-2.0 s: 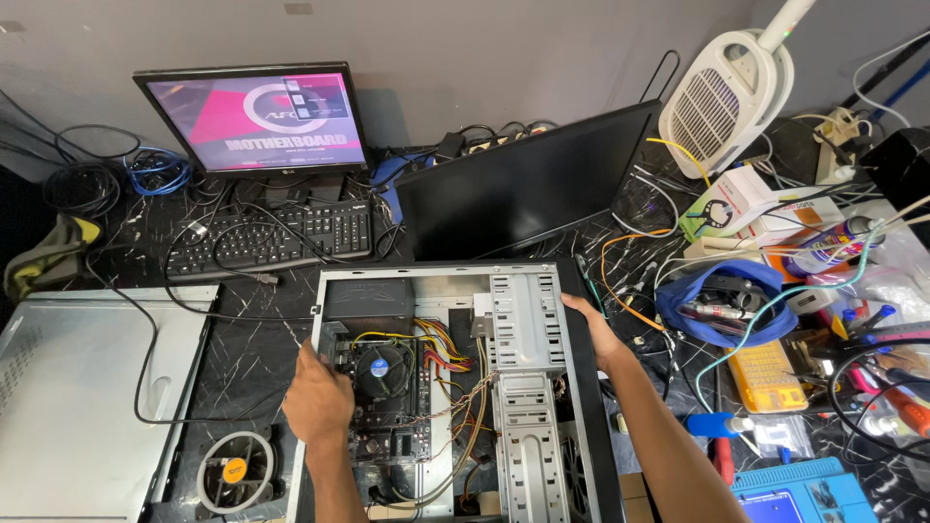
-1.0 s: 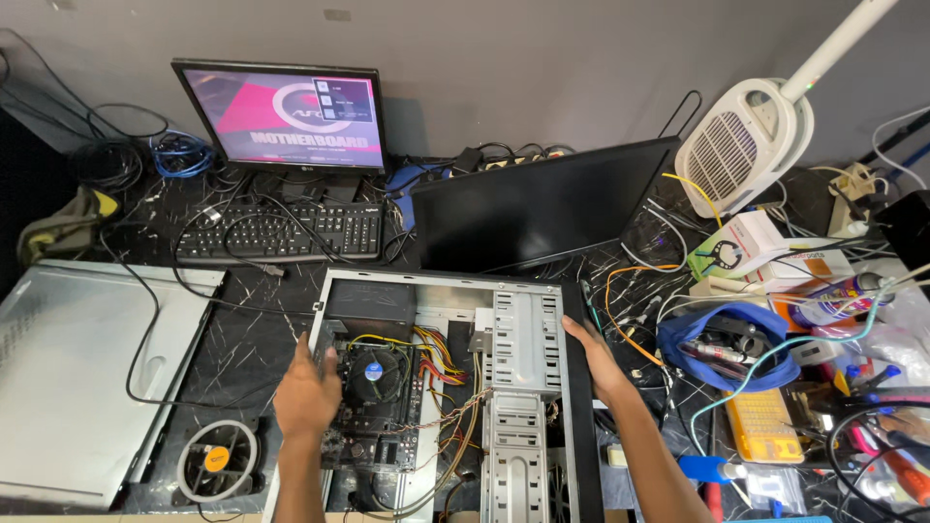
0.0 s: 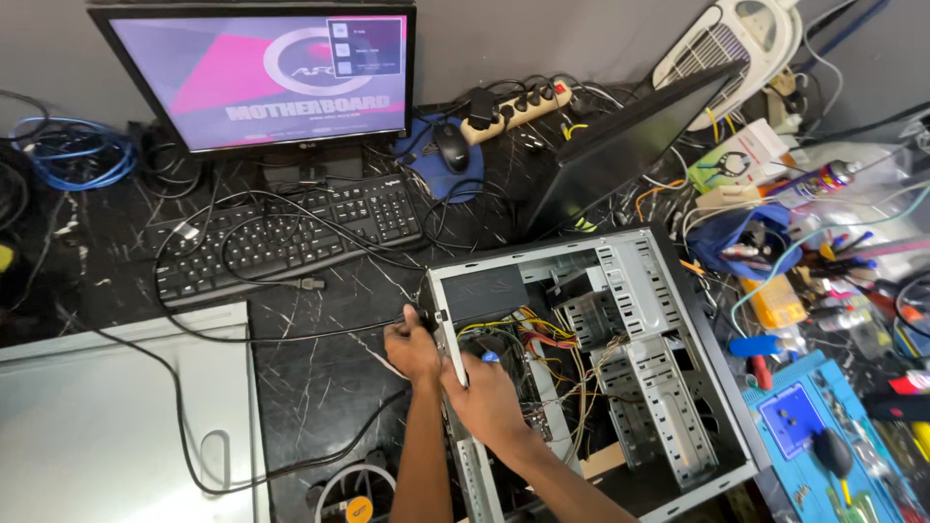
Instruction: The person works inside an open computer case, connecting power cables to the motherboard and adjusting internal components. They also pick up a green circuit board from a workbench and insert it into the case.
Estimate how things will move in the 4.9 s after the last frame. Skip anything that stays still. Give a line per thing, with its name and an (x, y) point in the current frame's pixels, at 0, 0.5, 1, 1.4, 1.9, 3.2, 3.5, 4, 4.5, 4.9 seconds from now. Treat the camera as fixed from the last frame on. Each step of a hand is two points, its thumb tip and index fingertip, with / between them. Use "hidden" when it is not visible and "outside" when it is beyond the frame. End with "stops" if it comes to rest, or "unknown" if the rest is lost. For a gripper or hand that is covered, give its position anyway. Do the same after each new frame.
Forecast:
left hand: (405, 308)/(412, 330) (404, 314)/(410, 333) (401, 315)/(407, 335) (402, 312)/(409, 334) (403, 313)/(409, 330) (887, 460)/(871, 421) outside outside/(840, 501) outside/(857, 508) (895, 508)/(863, 485)
right hand: (445, 365)/(462, 383) (446, 369)/(455, 374) (441, 374)/(453, 376) (445, 370)/(453, 369) (446, 370)/(456, 370) (812, 437)/(811, 456) outside outside outside outside

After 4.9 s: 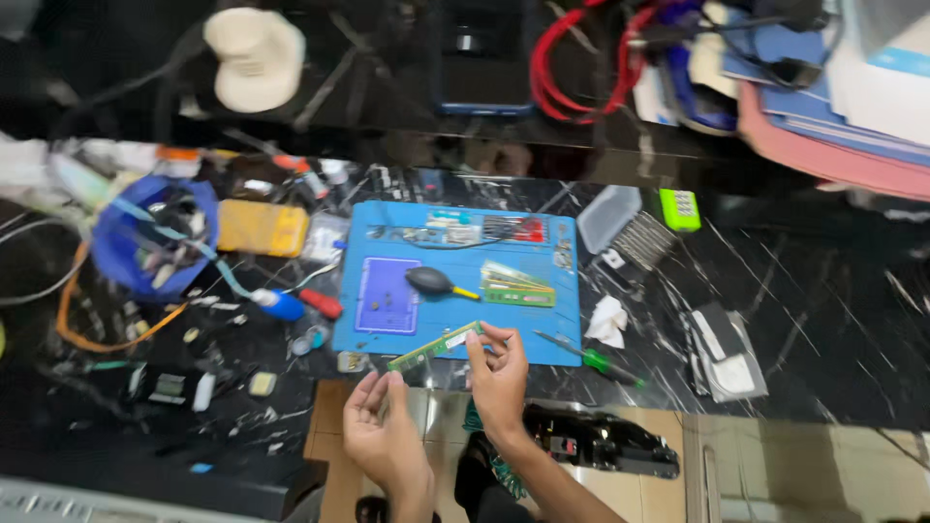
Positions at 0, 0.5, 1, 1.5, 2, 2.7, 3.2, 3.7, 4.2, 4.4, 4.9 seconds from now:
green RAM stick: (434, 346) outside outside outside outside outside outside outside outside stops
left hand: (392, 377)/(375, 375) outside outside outside outside outside outside outside outside outside outside
right hand: (473, 336)/(477, 331) outside/(104, 518) outside outside outside outside outside outside outside stops

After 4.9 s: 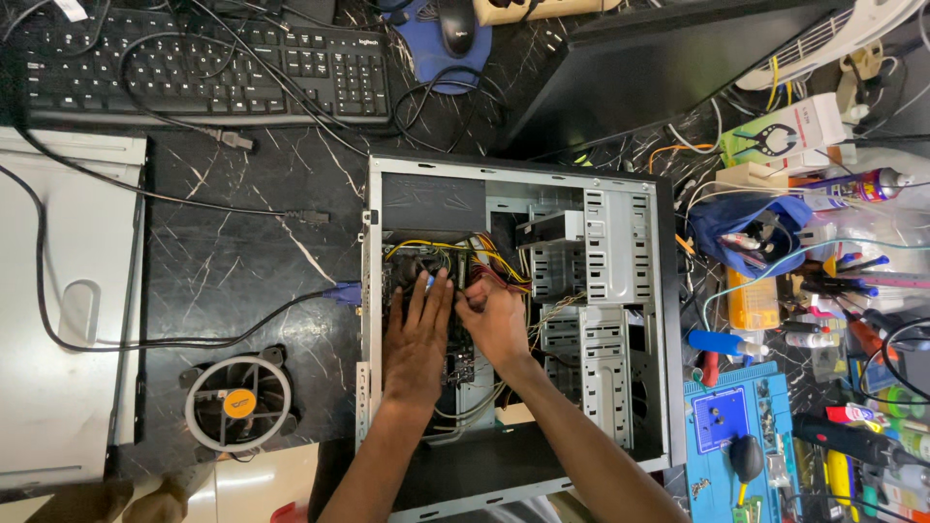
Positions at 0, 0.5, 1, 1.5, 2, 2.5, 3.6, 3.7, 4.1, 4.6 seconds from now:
left hand: (436, 336)/(453, 283) (437, 338)/(451, 283) (438, 336)/(450, 284) (450, 360)/(452, 287) (448, 316)/(458, 280) (454, 305)/(459, 270) (439, 296)/(448, 258) (441, 297)/(447, 260) (443, 306)/(446, 258) (453, 316)/(446, 261)
right hand: (459, 296)/(467, 298) (459, 298)/(463, 301) (455, 299)/(465, 299) (457, 297)/(464, 301) (460, 302)/(463, 306) (458, 309)/(459, 301) (454, 332)/(461, 318) (452, 334)/(461, 319) (454, 331)/(462, 317) (464, 326)/(475, 313)

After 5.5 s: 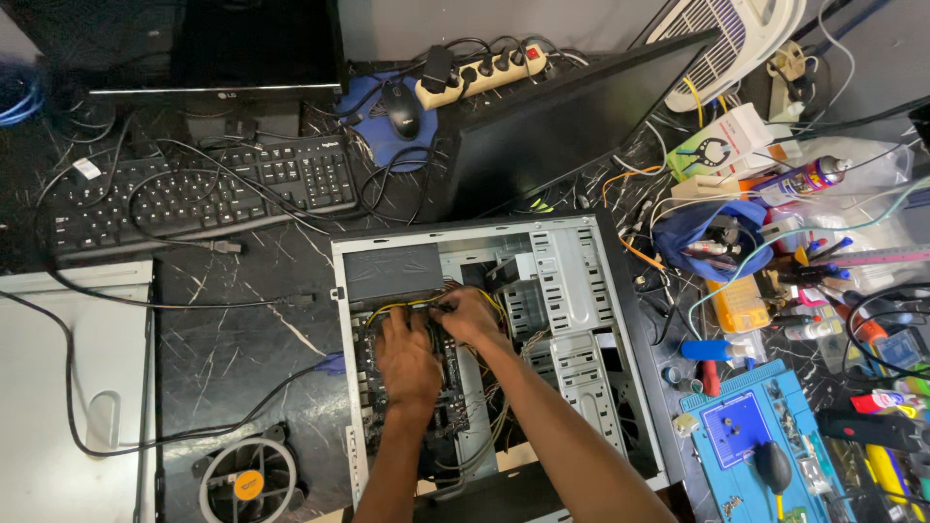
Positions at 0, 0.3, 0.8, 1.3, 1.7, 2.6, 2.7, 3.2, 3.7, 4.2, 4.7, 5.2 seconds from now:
black power cable: (206, 307) (206, 307) (206, 307) (206, 307) (206, 307) (185, 298) (185, 294) (139, 302) (198, 300) stops
left hand: (438, 361)/(417, 317) (439, 363)/(416, 320) (430, 354)/(414, 314) (431, 356)/(414, 316) (444, 365)/(426, 324) (318, 290)/(308, 311) (318, 289)/(315, 307) (235, 293)/(234, 288) (326, 284)/(321, 288) (331, 283)/(325, 289) (344, 285)/(331, 291) (341, 288)/(332, 297)
right hand: (428, 317)/(434, 310) (429, 318)/(434, 308) (438, 317)/(435, 309) (436, 316)/(434, 308) (435, 315)/(433, 308) (418, 313)/(429, 299) (414, 313)/(425, 299) (433, 303)/(450, 296) (401, 289)/(444, 272) (398, 287)/(450, 270) (394, 287)/(435, 266) (404, 287)/(435, 266)

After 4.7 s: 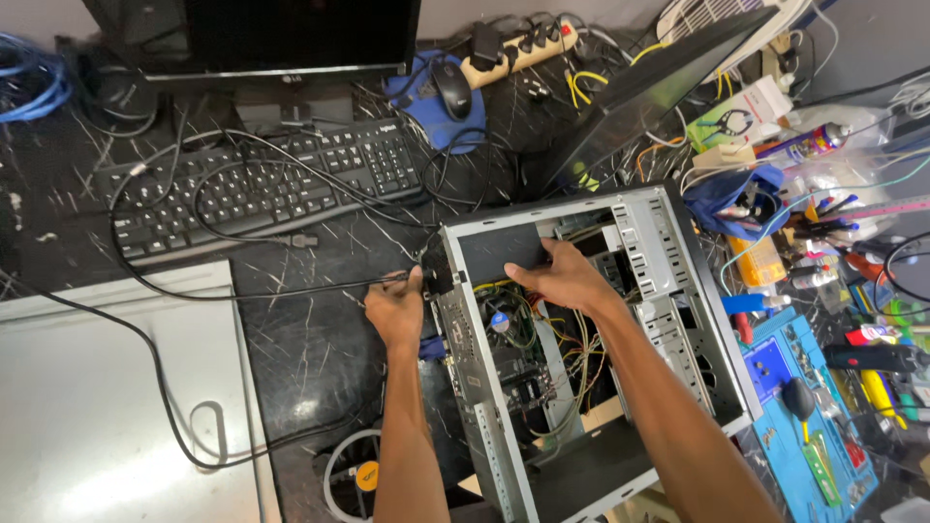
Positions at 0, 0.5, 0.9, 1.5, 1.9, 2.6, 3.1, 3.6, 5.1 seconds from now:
black power cable: (302, 292) (304, 294) (329, 299) stops
left hand: (417, 271)/(400, 278) (416, 274)/(403, 284) (392, 314)/(373, 309) (516, 294)/(515, 293) (744, 327)/(726, 321) (791, 375)/(756, 376) (813, 298)/(795, 279) (491, 338)/(440, 334) (474, 347)/(445, 336)
right hand: (505, 267)/(525, 244) (508, 266)/(522, 244) (507, 265)/(522, 247) (579, 289)/(561, 261) (768, 327)/(757, 316) (772, 405)/(774, 408) (771, 290)/(741, 286) (646, 192)/(604, 204) (674, 241)/(687, 217)

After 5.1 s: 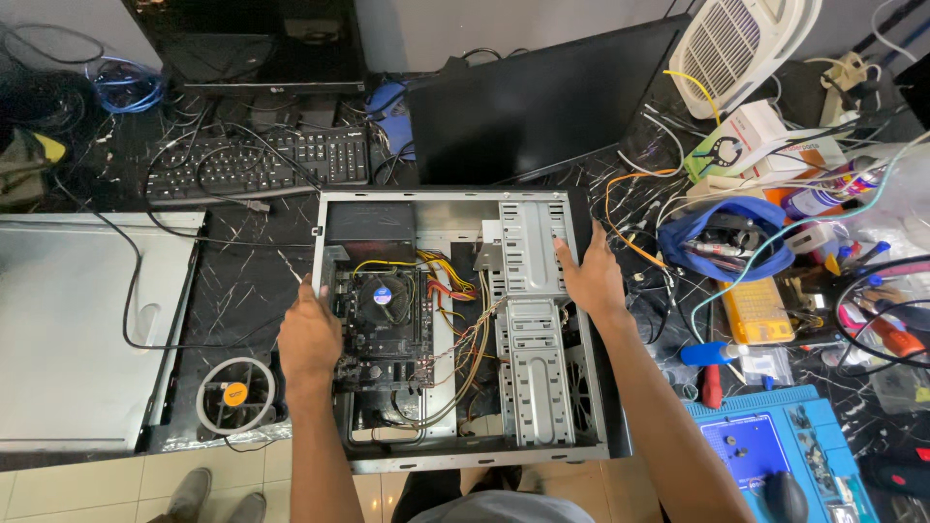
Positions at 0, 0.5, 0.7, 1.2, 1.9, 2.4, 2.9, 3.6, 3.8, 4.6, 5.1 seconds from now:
left hand: (321, 294)/(309, 284) (322, 295)/(310, 284) (321, 294)/(310, 285) (323, 295)/(310, 285) (321, 288)/(300, 274) (426, 344)/(414, 320) (429, 344)/(412, 323) (434, 352)/(414, 334) stops

